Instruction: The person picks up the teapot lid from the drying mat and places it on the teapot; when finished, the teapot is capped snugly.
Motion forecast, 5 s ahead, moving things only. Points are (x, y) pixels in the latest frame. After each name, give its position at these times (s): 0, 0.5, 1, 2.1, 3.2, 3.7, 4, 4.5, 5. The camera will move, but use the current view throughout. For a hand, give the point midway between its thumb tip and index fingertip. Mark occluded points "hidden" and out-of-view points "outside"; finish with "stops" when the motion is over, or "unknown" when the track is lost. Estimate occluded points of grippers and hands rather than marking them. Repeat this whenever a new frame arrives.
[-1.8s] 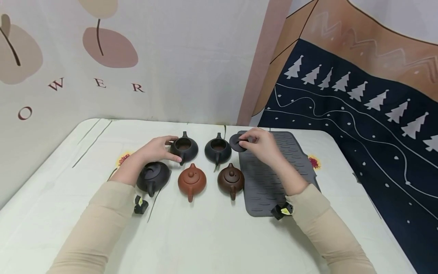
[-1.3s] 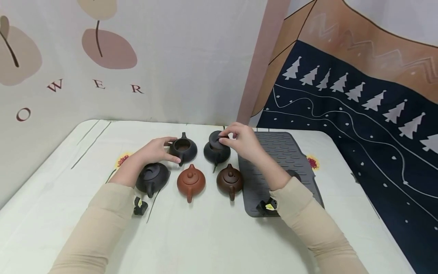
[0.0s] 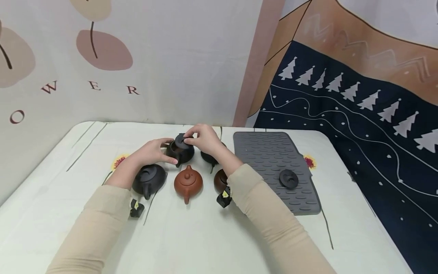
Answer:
right hand: (177, 139) (173, 140) (171, 143) (177, 137) (221, 151) (249, 160) (261, 163) (278, 170) (286, 175)

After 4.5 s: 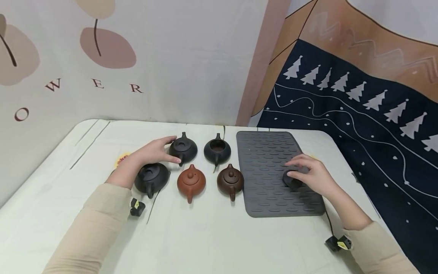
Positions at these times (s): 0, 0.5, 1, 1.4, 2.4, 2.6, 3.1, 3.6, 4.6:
dark round teapot lid: (292, 179) (292, 179) (292, 179) (292, 179) (292, 179) (292, 178) (291, 172) (277, 161) (252, 144)
left hand: (172, 148) (185, 143) (197, 144) (204, 145) (208, 149) unknown
right hand: (282, 170) (290, 175) (289, 177) (289, 179) (289, 178) (289, 178) (287, 172) (274, 161) (249, 141)

